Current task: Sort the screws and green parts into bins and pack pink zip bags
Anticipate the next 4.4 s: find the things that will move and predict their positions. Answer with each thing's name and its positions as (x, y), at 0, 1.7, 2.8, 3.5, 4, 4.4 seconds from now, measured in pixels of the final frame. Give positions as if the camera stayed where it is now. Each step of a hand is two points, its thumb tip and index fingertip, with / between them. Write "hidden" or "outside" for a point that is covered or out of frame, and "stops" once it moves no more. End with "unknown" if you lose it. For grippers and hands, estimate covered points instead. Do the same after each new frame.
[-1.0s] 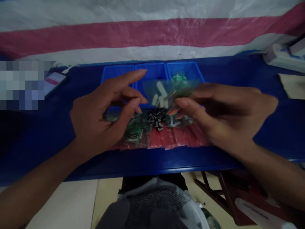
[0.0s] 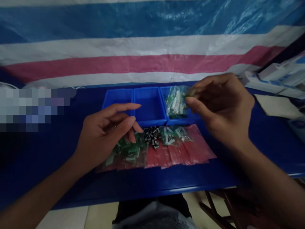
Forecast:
small green bag of screws and wall plugs: (168, 135) (152, 126) (154, 127) (183, 103) hidden hidden
left hand: (140, 119)/(143, 108) (145, 127)/(142, 127) (147, 127)/(144, 129) (143, 120)/(145, 125) (137, 119)/(143, 122) (135, 117)/(141, 120)
right hand: (185, 101)/(188, 94) (164, 134)/(152, 122) (168, 132)/(161, 129) (188, 100)/(182, 93) (176, 115)/(172, 109) (175, 123)/(177, 120)

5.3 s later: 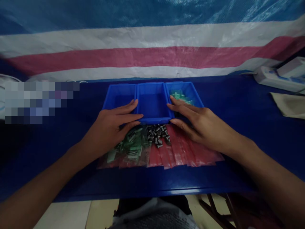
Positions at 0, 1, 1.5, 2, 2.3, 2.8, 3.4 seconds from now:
small green bag of screws and wall plugs: hidden (154, 123) (156, 120) (153, 116) (169, 113) (180, 102) (176, 98)
left hand: (139, 122)/(145, 116) (137, 125)/(144, 124) unknown
right hand: (169, 121)/(164, 105) (156, 129)/(151, 118) (163, 122)/(161, 103) (163, 131)/(152, 105) (180, 111)/(170, 106) (184, 92)/(181, 86) (168, 111)/(171, 104)

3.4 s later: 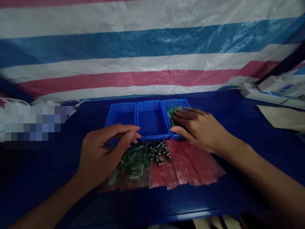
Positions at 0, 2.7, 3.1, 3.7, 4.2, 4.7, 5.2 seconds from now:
small green bag of screws and wall plugs: hidden hidden (159, 146) (172, 118) (177, 117) (179, 123) (179, 123)
left hand: (134, 131)/(140, 129) (144, 139)/(146, 133) (145, 136)/(135, 126) (134, 140)/(140, 147) (137, 137)/(139, 143) (134, 124)/(132, 130) (136, 126)/(136, 132)

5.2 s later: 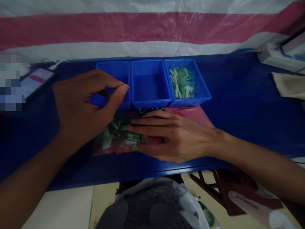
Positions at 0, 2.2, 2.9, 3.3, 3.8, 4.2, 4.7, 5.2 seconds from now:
small green bag of screws and wall plugs: (132, 139) hidden (184, 70) (183, 73) stops
small green bag of screws and wall plugs: hidden (126, 118) (126, 118) (126, 118) (126, 118) (135, 122) (140, 101) (159, 104)
left hand: (126, 84)/(126, 93) (128, 86)/(125, 95) (123, 85)/(129, 102) (122, 85)/(124, 111) (110, 68)/(115, 92) (109, 71)/(119, 85) (125, 94)/(139, 96) (134, 98)/(141, 76)
right hand: (145, 152)/(139, 149) (168, 108)/(157, 100) (186, 68)/(180, 61) (173, 83)/(170, 86) (152, 133)/(148, 122) (149, 134)/(141, 128) (167, 113)/(152, 100) (166, 107)/(157, 105)

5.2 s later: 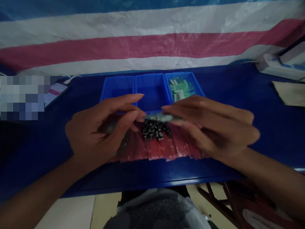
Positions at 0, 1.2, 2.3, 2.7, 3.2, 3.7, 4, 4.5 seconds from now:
small green bag of screws and wall plugs: (160, 118) (179, 91) (181, 93) (181, 93) hidden hidden hidden hidden
small green bag of screws and wall plugs: (108, 142) (108, 142) (107, 145) (104, 142) (142, 108) (145, 101) (159, 118) (147, 111)
left hand: (138, 111)/(145, 93) (133, 106)/(135, 115) (111, 84)/(117, 94) (114, 89)/(117, 97) (124, 103)/(130, 75) (135, 106)/(134, 106) (141, 110)/(145, 86) (134, 107)/(132, 110)
right hand: (167, 119)/(158, 119) (185, 83)/(181, 79) (119, 155)/(113, 147) (114, 137)/(110, 137) (150, 113)/(138, 96) (163, 109)/(151, 95) (165, 113)/(155, 117) (159, 131)/(159, 119)

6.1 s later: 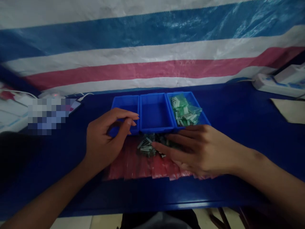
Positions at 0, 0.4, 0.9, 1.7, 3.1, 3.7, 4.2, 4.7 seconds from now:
small green bag of screws and wall plugs: (169, 144) (162, 130) (159, 136) (154, 119) (188, 113) stops
small green bag of screws and wall plugs: (146, 146) (146, 146) (146, 146) (146, 146) (146, 146) (151, 151) (160, 151) (163, 136)
left hand: (131, 118)/(138, 118) (151, 142)/(160, 136) (151, 132)/(144, 111) (140, 122)/(141, 126) (139, 120)/(144, 128) (141, 125)/(149, 113) (142, 136)/(133, 118) (147, 133)/(158, 120)
right hand: (172, 149)/(155, 144) (168, 139)/(159, 119) (164, 135)/(155, 123) (179, 126)/(166, 104) (163, 158)/(157, 158) (159, 152)/(150, 153) (167, 138)/(160, 127) (169, 141)/(164, 141)

